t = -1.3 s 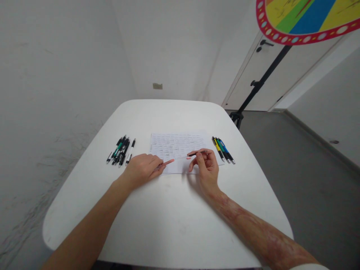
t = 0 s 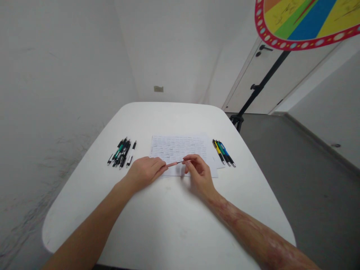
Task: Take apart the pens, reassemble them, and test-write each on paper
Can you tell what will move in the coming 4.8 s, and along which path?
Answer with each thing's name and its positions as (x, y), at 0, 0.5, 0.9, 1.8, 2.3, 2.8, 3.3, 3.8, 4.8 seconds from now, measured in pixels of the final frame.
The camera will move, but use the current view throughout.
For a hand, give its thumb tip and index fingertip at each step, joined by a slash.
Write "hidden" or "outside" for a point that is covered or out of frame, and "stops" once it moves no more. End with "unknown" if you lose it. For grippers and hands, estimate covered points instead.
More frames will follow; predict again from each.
thin black ink refill: (185, 160) (182, 163) (180, 164) (175, 164) (173, 165) hidden hidden hidden hidden
right hand: (184, 162)/(184, 160) (183, 162)/(182, 164) (182, 162)/(183, 164) (182, 162)/(182, 161) (183, 162)/(182, 163) (182, 163)/(179, 164) (192, 160)/(190, 156) (189, 160)/(189, 161) (185, 165)/(183, 165)

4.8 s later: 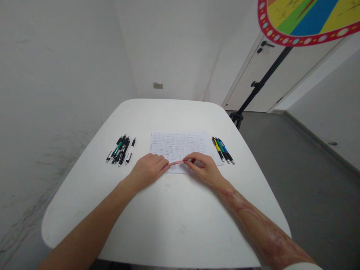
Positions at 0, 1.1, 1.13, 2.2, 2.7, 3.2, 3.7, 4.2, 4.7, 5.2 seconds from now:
pink pen: (169, 164) (173, 166) (173, 166) (174, 167) (176, 164) (174, 165) (210, 143) (207, 142) (207, 142) (205, 145)
left hand: (170, 166)/(166, 166) (173, 168)/(170, 168) (173, 168)/(170, 168) (175, 168)/(170, 168) (173, 168)/(173, 165) (171, 166)/(169, 166) (167, 172)/(167, 152) (170, 173)/(169, 153) stops
right hand: (185, 162)/(183, 162) (186, 162)/(187, 168) (186, 162)/(187, 167) (185, 164)/(188, 170) (189, 157)/(195, 167) (181, 166)/(175, 163) (222, 125)/(215, 147) (220, 126)/(214, 144) (220, 126)/(214, 145) (202, 126)/(206, 143)

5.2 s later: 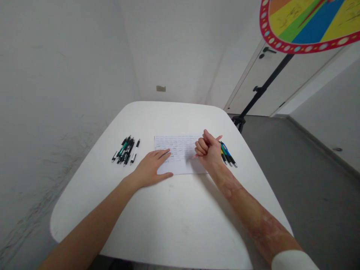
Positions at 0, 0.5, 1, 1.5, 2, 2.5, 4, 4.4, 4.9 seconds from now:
pink pen: (209, 147) (199, 158) (197, 160) (198, 161) (199, 160) (200, 160) (201, 155) (214, 156) (230, 147)
right hand: (206, 129)/(210, 145) (189, 154)/(187, 155) (187, 159)/(191, 162) (188, 159)/(192, 162) (189, 159)/(193, 162) (189, 158)/(194, 162) (191, 151)/(192, 154) (217, 153)/(207, 149) (225, 145)/(228, 154)

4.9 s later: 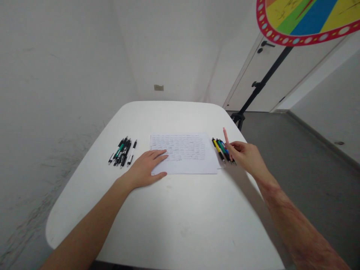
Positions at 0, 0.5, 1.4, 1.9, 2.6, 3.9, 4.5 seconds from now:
pink pen: (228, 145) (222, 152) stops
white pen with black grip: (133, 152) (133, 152) (133, 151) (169, 159) (175, 164) stops
small silver pen tip: hidden hidden hidden (182, 151) (190, 160) (187, 162) (186, 162)
left hand: (165, 173)/(169, 157) (165, 172)/(170, 157) (135, 151)/(130, 154) (166, 162)/(163, 161) (174, 166)/(172, 165) (171, 163)/(168, 169) (171, 167)/(169, 166)
right hand: (223, 143)/(226, 152) (221, 148)/(228, 158) (183, 165)/(188, 170) (189, 159)/(190, 164) (189, 158)/(193, 167) (188, 161)/(188, 166) (185, 163)/(185, 166)

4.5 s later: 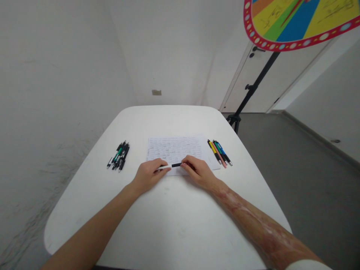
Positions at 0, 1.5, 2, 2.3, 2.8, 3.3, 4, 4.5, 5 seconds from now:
white pen with black grip: (169, 167) (165, 168) (165, 168) (164, 166) (161, 163) (161, 163) (164, 166) stops
small silver pen tip: (182, 164) (178, 164) (179, 166) (184, 162) (187, 159) (190, 154) hidden hidden hidden
right hand: (181, 165)/(182, 168) (182, 166)/(177, 165) (179, 167)/(179, 167) (183, 162)/(185, 159) (188, 159)/(187, 158) (191, 156)/(191, 157) (187, 159)/(185, 160) (182, 165)/(181, 165) (186, 159)/(186, 162)

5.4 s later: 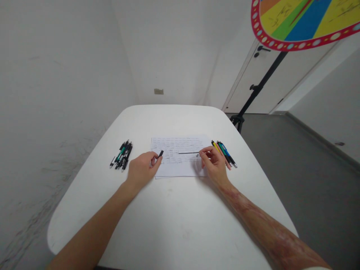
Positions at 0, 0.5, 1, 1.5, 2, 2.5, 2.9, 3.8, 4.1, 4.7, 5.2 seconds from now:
thin black ink refill: (190, 153) (187, 156) (181, 160) (167, 159) (168, 158) (168, 158) (168, 158) (170, 155) (175, 157) (178, 161) (177, 164)
small pen spring: hidden hidden hidden (188, 158) (191, 159) (191, 159) (191, 159) (202, 159) (193, 153) (187, 157) (182, 160)
left hand: (160, 158)/(157, 161) (160, 156)/(153, 163) (168, 164)/(168, 166) (162, 165)/(159, 170) (163, 164)/(157, 167) (156, 156)/(152, 159) (157, 157)/(153, 160) (168, 160)/(165, 160) (169, 161)/(170, 162) (171, 166)/(170, 167) (173, 167)/(172, 168)
right hand: (200, 152)/(202, 155) (197, 153)/(199, 157) (193, 156)/(195, 159) (191, 161)/(190, 163) (194, 159)/(194, 161) (206, 147)/(205, 154) (202, 153)/(205, 156) (204, 161)/(205, 162) (193, 155)/(194, 155) (187, 158)/(189, 157) (181, 163)/(182, 162)

